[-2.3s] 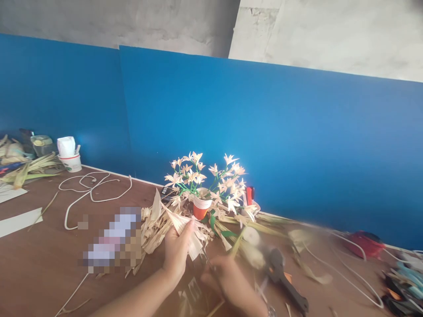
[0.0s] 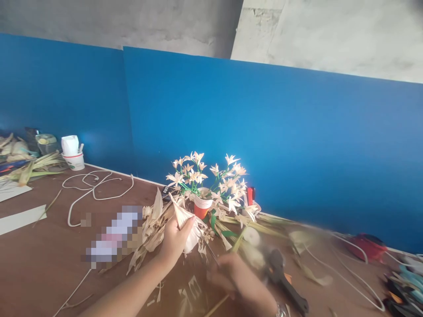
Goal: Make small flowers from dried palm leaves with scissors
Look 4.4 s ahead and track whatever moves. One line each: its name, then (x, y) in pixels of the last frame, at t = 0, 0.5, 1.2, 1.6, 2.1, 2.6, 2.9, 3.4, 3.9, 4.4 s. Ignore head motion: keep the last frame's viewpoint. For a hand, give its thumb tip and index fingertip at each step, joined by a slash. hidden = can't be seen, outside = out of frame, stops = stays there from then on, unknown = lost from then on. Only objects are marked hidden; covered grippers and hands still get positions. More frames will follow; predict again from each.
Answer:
right hand: (209, 278)/(213, 284) (205, 278)/(207, 285) (199, 276)/(206, 285) (199, 276)/(207, 285) (205, 276)/(209, 287) (208, 270)/(210, 285) (207, 265)/(209, 282) (203, 276)/(213, 285) stops

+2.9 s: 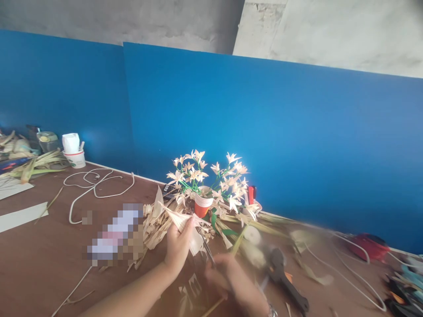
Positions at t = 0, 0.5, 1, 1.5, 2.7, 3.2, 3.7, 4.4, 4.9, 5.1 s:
left hand: (194, 219)/(194, 220) (196, 217)/(196, 219) (198, 218)/(197, 220) (199, 219)/(199, 220) (203, 224)/(201, 229) (202, 223)/(200, 226) (202, 222)/(202, 222) (201, 220)/(200, 222) (198, 218)/(197, 223) (196, 218)/(196, 221)
right hand: (208, 264)/(209, 280) (203, 275)/(213, 283) (207, 277)/(213, 285) (204, 277)/(211, 283) (207, 280)/(213, 286) (209, 286)/(218, 293) (207, 290)/(211, 295) (207, 285)/(212, 291) (207, 284)/(208, 289) (206, 283)/(208, 289)

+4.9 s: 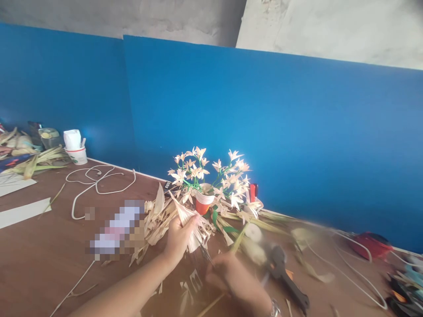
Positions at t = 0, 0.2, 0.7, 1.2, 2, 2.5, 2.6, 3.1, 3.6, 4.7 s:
metal scissors: (208, 255) (208, 255) (207, 257) (206, 258) (207, 259) (213, 254) (213, 254) (212, 259) (212, 258) (220, 245)
left hand: (199, 215)/(199, 220) (197, 215)/(197, 218) (195, 216)/(195, 217) (194, 215)/(195, 217) (196, 216)/(197, 218) (202, 216)/(200, 221) (204, 220)/(202, 224) (207, 226)/(205, 224) (206, 225)/(205, 223) (202, 217)/(201, 217)
right hand: (208, 280)/(208, 285) (207, 279)/(209, 285) (198, 278)/(205, 283) (197, 275)/(206, 286) (193, 275)/(204, 284) (211, 278)/(213, 280) (211, 277)/(213, 282) (212, 278)/(215, 285) (210, 277)/(215, 285) (208, 262)/(212, 259)

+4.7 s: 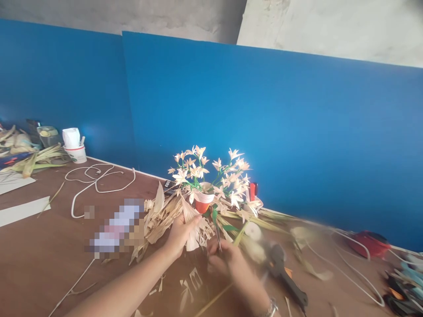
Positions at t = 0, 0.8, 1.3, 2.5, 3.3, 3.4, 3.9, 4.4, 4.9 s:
fan-shaped dried palm leaf piece: (192, 222) (191, 224) (201, 223) (188, 208) (192, 213) (192, 213) (193, 214) stops
metal scissors: (219, 243) (217, 239) (232, 236) (210, 242) (211, 242) (211, 242) (211, 244) (209, 245) (208, 247)
left hand: (202, 216)/(201, 216) (202, 219)/(204, 218) (211, 231)/(210, 235) (199, 212)/(196, 218) (198, 212)/(195, 222) (198, 211)/(194, 221) (198, 212)/(196, 219) stops
right hand: (208, 261)/(212, 258) (203, 245)/(208, 247) (217, 236)/(223, 241) (203, 253)/(204, 262) (202, 252)/(205, 261) (201, 253)/(205, 261) (200, 255)/(204, 264) (201, 261)/(204, 268) (202, 263)/(205, 272)

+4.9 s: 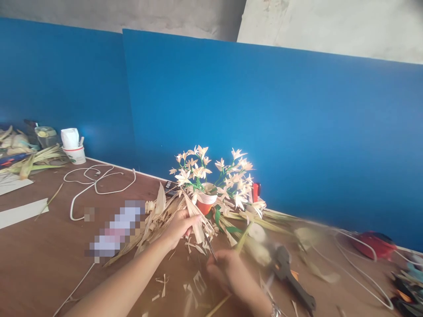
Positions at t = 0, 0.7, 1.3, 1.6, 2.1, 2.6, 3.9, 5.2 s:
right hand: (206, 267)/(209, 276) (211, 275)/(210, 282) (211, 276)/(212, 285) (211, 277)/(211, 283) (210, 281)/(214, 288) (211, 281)/(212, 289) (210, 270)/(211, 276) (209, 262)/(212, 269)

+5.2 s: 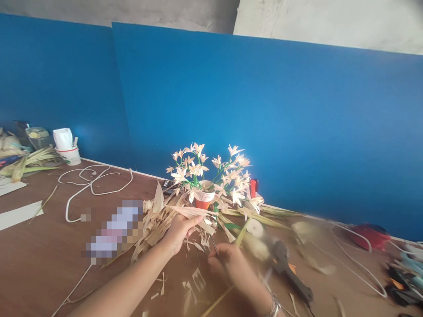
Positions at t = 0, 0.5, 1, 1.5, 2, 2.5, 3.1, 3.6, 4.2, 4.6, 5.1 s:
fan-shaped dried palm leaf piece: (193, 214) (195, 215) (204, 227) (204, 227) (203, 225) (202, 225) (202, 225) (184, 205) stops
metal scissors: (215, 247) (225, 233) (226, 232) (225, 233) (222, 246) (222, 245) (223, 236) (222, 235) (216, 242) stops
left hand: (204, 216)/(205, 214) (201, 218)/(200, 222) (209, 234)/(208, 234) (208, 236)/(208, 234) (207, 231)/(205, 230) (211, 234)/(207, 234) (208, 230)/(208, 232) (192, 206)/(192, 209) (193, 207)/(191, 209) (194, 208)/(190, 212) (192, 206)/(191, 206)
right hand: (208, 258)/(211, 265) (214, 244)/(220, 249) (213, 245)/(217, 243) (212, 244)/(214, 242) (208, 251)/(215, 251) (208, 246)/(213, 254) (211, 242)/(216, 250) (211, 242)/(214, 250) (209, 249)/(211, 262) (208, 254)/(210, 265) (208, 253)/(211, 264)

